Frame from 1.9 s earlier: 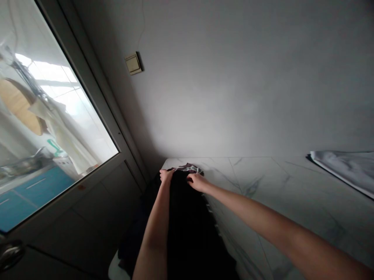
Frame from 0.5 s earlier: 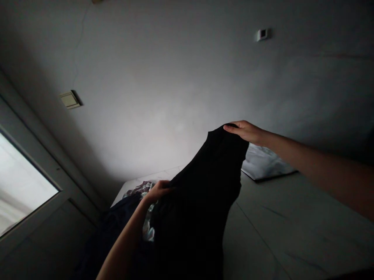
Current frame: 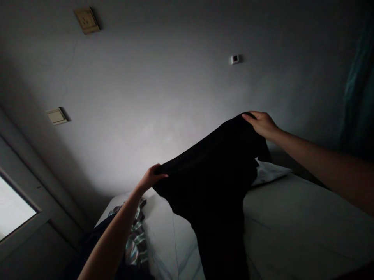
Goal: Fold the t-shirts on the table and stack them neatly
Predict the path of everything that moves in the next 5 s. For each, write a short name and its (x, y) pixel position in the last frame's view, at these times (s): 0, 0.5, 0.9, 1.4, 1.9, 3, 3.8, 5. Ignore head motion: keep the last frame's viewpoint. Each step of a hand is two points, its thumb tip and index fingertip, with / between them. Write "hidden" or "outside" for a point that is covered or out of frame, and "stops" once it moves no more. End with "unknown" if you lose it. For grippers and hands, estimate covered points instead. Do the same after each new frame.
black t-shirt: (213, 187) (212, 156) (217, 149) (255, 201) (199, 210) (197, 217) (191, 218) (197, 221)
left hand: (168, 175)/(162, 173) (167, 144)/(165, 141) (159, 133)/(156, 134) (158, 219)/(161, 208) (146, 163)/(146, 163) (178, 177)/(173, 178) (183, 182)/(180, 184) (188, 184)/(189, 183)

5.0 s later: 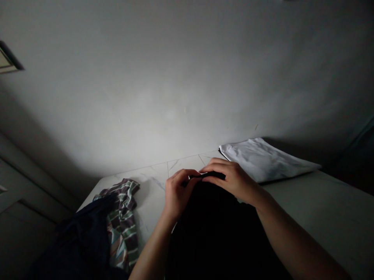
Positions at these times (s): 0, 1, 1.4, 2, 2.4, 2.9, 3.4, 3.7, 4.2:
black t-shirt: (213, 237) (213, 234) (217, 248) (206, 178) (196, 147) outside (213, 221) (201, 212) (197, 204)
left hand: (198, 178)/(199, 177) (199, 178)/(191, 176) (174, 170)/(173, 171) (122, 91)/(117, 93) (123, 86)/(120, 93) outside/(142, 274) (139, 159)/(139, 160) (162, 172)/(161, 174) (163, 164)/(163, 164)
right hand: (203, 176)/(200, 175) (202, 174)/(200, 175) (216, 175)/(215, 173) (261, 56)/(258, 63) (262, 48)/(260, 57) outside/(369, 155) unknown

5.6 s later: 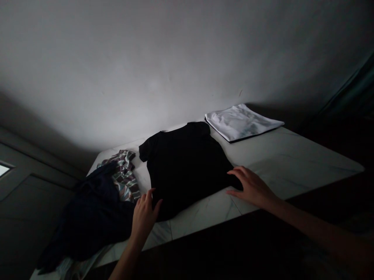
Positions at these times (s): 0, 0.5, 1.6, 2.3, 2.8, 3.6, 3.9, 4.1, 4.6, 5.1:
black t-shirt: (187, 167) (188, 168) (190, 175) (185, 166) (186, 166) (186, 169) (185, 172) (184, 171) (185, 174) (187, 173)
left hand: (158, 199)/(155, 190) (155, 212)/(154, 210) (167, 148)/(162, 144) (153, 137)/(152, 137) (152, 135)/(154, 135) (142, 150)/(138, 150) (140, 147)/(139, 146) (144, 153)/(139, 151) (140, 156)/(136, 151) (155, 180)/(148, 169)
right hand: (229, 185)/(228, 173) (253, 184)/(246, 187) (191, 140)/(192, 134) (192, 127)/(192, 125) (190, 127)/(190, 126) (153, 141)/(150, 142) unknown

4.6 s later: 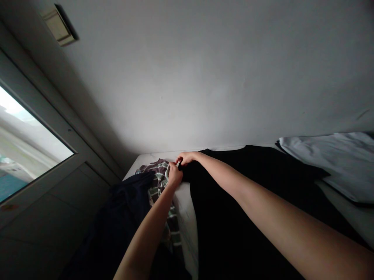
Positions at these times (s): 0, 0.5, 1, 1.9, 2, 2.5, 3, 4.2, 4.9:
black t-shirt: (240, 218) (252, 225) (284, 236) (273, 237) (268, 229) (258, 221) (275, 217) (275, 228) (271, 218)
left hand: (181, 172)/(177, 164) (201, 217)/(193, 197) outside (219, 190)/(223, 188) (208, 164)/(211, 162) (206, 150)/(206, 148) (219, 173)/(221, 166) (297, 167)/(290, 166) (295, 153)/(286, 151)
right hand: (182, 166)/(176, 166) (190, 158)/(184, 159) (227, 154)/(221, 155) (223, 167)/(223, 158) (224, 166)/(221, 159) (227, 166)/(222, 163) (219, 224)/(210, 202) (339, 220)/(334, 213) (299, 166)/(304, 165)

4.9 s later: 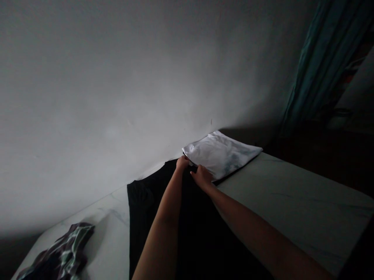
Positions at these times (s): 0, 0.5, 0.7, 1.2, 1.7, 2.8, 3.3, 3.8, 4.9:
black t-shirt: (190, 226) (183, 232) (181, 230) (184, 238) (178, 246) (173, 225) (175, 235) (172, 247) (172, 261)
left hand: (192, 161)/(189, 160) (182, 167)/(176, 164) (180, 171)/(175, 163) (175, 170)/(175, 168) (154, 185)/(151, 181) (168, 161)/(166, 161) (168, 164)/(168, 160) (170, 198)/(171, 189) (185, 224)/(189, 220)
right hand: (192, 171)/(196, 169) (177, 189)/(170, 183) (190, 189)/(186, 185) (207, 201)/(204, 200) (196, 218)/(190, 213) (198, 219)/(188, 214) (193, 221)/(185, 215) (182, 212)/(183, 205) (226, 255)/(221, 249)

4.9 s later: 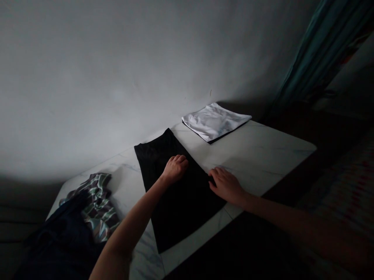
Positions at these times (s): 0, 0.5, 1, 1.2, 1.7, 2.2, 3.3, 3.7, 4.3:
black t-shirt: (175, 187) (170, 180) (171, 177) (179, 184) (174, 183) (173, 181) (174, 177) (175, 182) (171, 182)
left hand: (184, 167)/(187, 165) (217, 202)/(214, 189) (194, 199)/(197, 200) (178, 169)/(179, 172) (163, 143)/(157, 141) (156, 148)/(154, 147) (184, 198)/(182, 194) (160, 231)/(158, 219) (176, 202)/(178, 201)
right hand: (212, 180)/(210, 178) (209, 182)/(208, 182) (204, 186)/(204, 186) (201, 183)/(201, 179) (175, 142)/(172, 144) (172, 140)/(171, 136) (222, 206)/(215, 201) (224, 194)/(210, 195) (198, 171)/(197, 171)

